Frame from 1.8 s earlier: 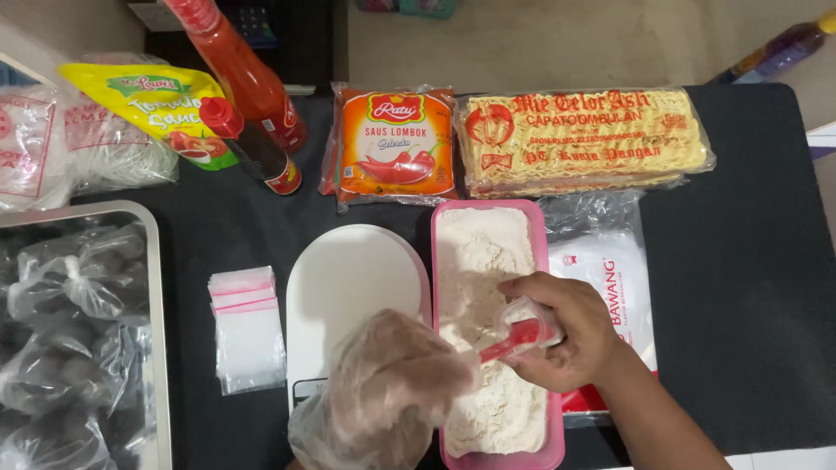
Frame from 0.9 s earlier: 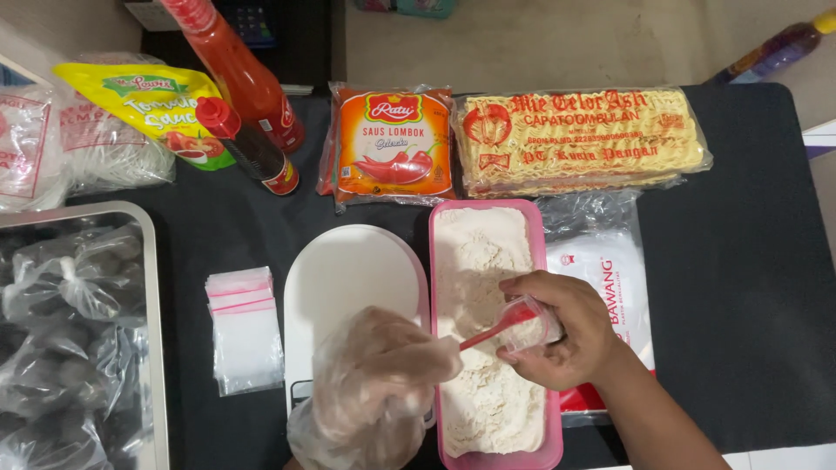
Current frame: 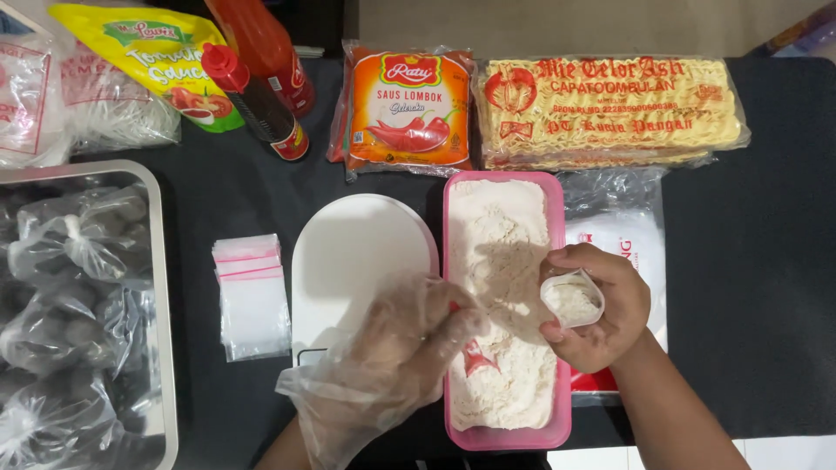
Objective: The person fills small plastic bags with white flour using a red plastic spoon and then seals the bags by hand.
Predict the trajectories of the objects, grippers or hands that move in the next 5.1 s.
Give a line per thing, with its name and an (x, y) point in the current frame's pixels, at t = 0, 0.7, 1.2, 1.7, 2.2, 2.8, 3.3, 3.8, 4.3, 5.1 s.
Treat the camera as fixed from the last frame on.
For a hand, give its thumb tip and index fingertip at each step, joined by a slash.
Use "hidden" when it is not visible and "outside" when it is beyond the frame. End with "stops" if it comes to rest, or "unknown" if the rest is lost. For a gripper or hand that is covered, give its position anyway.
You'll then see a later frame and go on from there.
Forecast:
red plastic spoon: (468, 342) (446, 316) (410, 297) (480, 322) (477, 318) (454, 321) (462, 339) (457, 336) (409, 301) (474, 320)
small zip bag of flour: (572, 300) (567, 298) (540, 304) (542, 308) (542, 306) (544, 307) (565, 290) (558, 293) (542, 304) (540, 306)
left hand: (477, 311)/(462, 335) (424, 268)/(441, 299) (300, 273)/(357, 278) (431, 332)/(461, 324) (420, 331)/(448, 324) (378, 342)/(414, 320) (458, 293)/(460, 324) (450, 289)/(455, 313) (321, 254)/(358, 284) (421, 331)/(450, 323)
right hand: (546, 323)/(561, 256) (543, 320)/(557, 256) (513, 333)/(524, 266) (512, 334)/(522, 273) (513, 332)/(524, 271) (517, 331)/(528, 268) (540, 313)/(559, 250) (534, 317)/(550, 253) (519, 329)/(522, 274) (514, 332)/(519, 273)

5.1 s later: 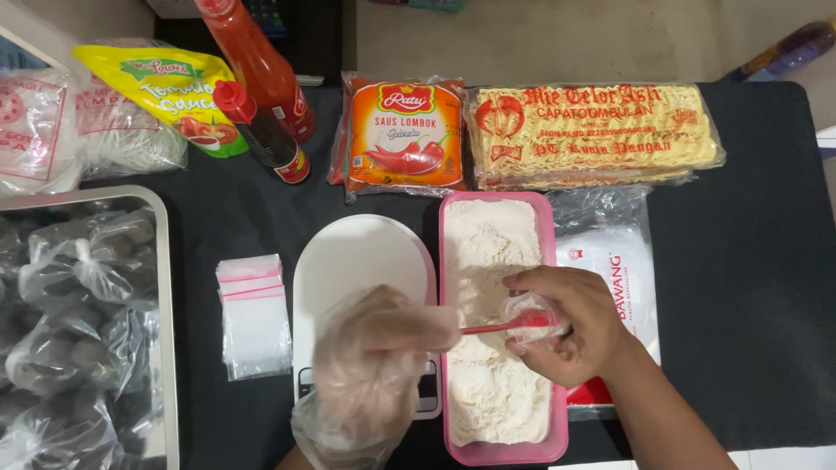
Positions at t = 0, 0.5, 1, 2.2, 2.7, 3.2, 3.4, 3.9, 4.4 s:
red plastic spoon: (470, 330) (469, 328) (409, 318) (419, 323) (406, 318) (424, 307) (449, 311) (469, 329) (471, 322)
left hand: (421, 342)/(447, 334) (412, 337)/(441, 329) (314, 307)/(345, 325) (375, 279)/(397, 306) (323, 282)/(364, 309) (334, 304)/(368, 307) (394, 305)/(415, 309) (389, 352)/(431, 332) (407, 333)/(442, 325)

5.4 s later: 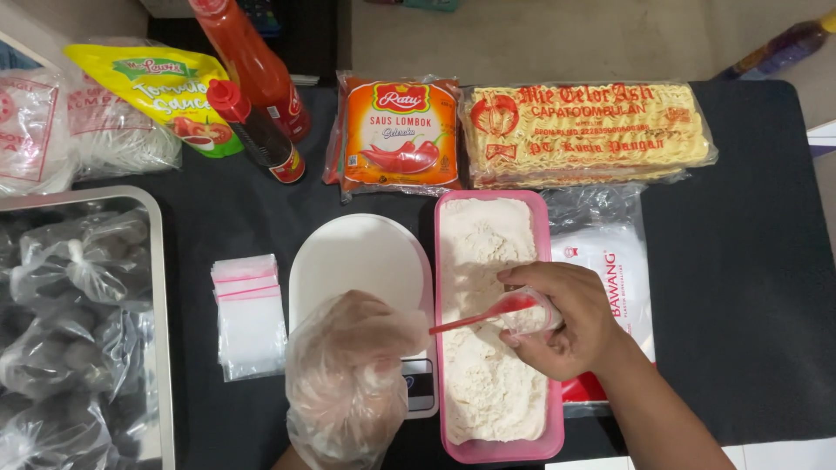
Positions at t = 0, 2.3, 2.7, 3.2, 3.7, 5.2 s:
red plastic spoon: (451, 325) (474, 352) (420, 319) (417, 320) (421, 322) (387, 300)
left hand: (400, 354)/(431, 334) (453, 335)/(423, 338) (373, 281)/(397, 308) (356, 282)/(387, 312) (369, 284)/(395, 313) (300, 283)/(342, 287)

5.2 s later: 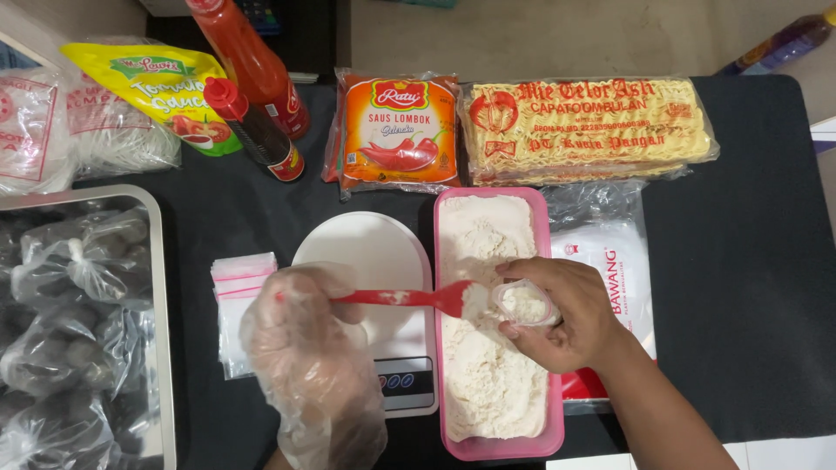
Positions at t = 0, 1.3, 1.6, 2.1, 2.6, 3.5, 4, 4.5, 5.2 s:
red plastic spoon: (385, 298) (465, 342) (462, 336) (461, 293) stops
small zip bag of flour: (526, 304) (534, 304) (554, 301) (572, 294) (549, 298) (546, 296) (546, 293) (547, 296) (537, 300)
left hand: (297, 282)/(340, 285) (450, 320)/(440, 308) (459, 315)/(460, 280) (469, 331)/(461, 292) (454, 400)/(494, 362) (464, 344)/(473, 325) (482, 332)/(502, 314) (511, 339)/(502, 326) (488, 352)/(487, 326)
right hand: (504, 324)/(508, 274) (502, 333)/(513, 271) (539, 335)/(531, 266) (571, 333)/(541, 256) (525, 338)/(530, 253) (512, 323)/(534, 253) (507, 320)/(536, 248) (498, 331)/(564, 232) (497, 342)/(574, 225)

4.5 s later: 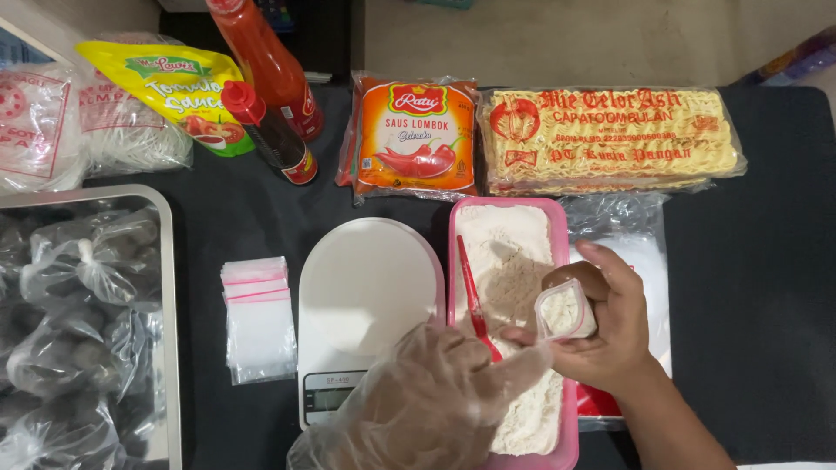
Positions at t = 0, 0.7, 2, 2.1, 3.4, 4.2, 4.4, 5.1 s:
small zip bag of flour: (564, 312) (555, 316) (595, 285) (595, 287) (599, 285) (603, 286) stops
left hand: (526, 355)/(518, 342) (501, 367)/(501, 340) (441, 264)/(458, 260) (450, 250)/(461, 257) (475, 239)/(458, 260) (472, 277)/(462, 285) (465, 295)/(453, 295) (457, 226)/(455, 230)
right hand: (511, 346)/(584, 248) (511, 357)/(596, 241) (579, 305)/(579, 233) (577, 305)/(578, 235) (580, 302)/(580, 237) (584, 301)/(587, 237) stops

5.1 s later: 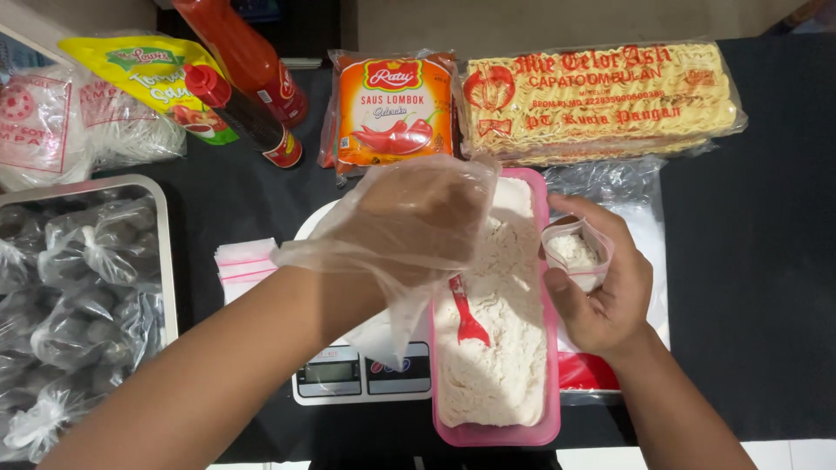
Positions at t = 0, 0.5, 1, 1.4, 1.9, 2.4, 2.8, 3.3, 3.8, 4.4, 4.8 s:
red plastic spoon: (460, 294) (460, 294) (460, 294) (476, 294) (519, 292) (493, 296) (491, 292) (497, 300) (501, 298) (490, 304) (495, 304)
small zip bag of flour: (576, 253) (580, 255) (589, 257) (601, 255) (629, 245) (627, 241) (626, 240) (622, 242) (578, 267) (545, 264) (562, 286)
left hand: (438, 202)/(437, 206) (358, 205)/(447, 201) (445, 212)/(440, 220) (450, 212)/(458, 216) (503, 209)/(513, 216) (503, 236)/(504, 202) (483, 226)/(507, 207) (488, 229)/(502, 230) (502, 234)/(506, 192) (491, 254)/(511, 229) (489, 236)/(478, 249)
right hand: (554, 269)/(562, 203) (555, 272)/(564, 202) (565, 272)/(575, 202) (577, 271)/(589, 199) (606, 253)/(611, 190) (605, 252)/(611, 186) (604, 251)/(610, 185) (598, 251)/(603, 189) (535, 269)/(560, 234) (504, 273)/(530, 234) (515, 284)/(548, 260)

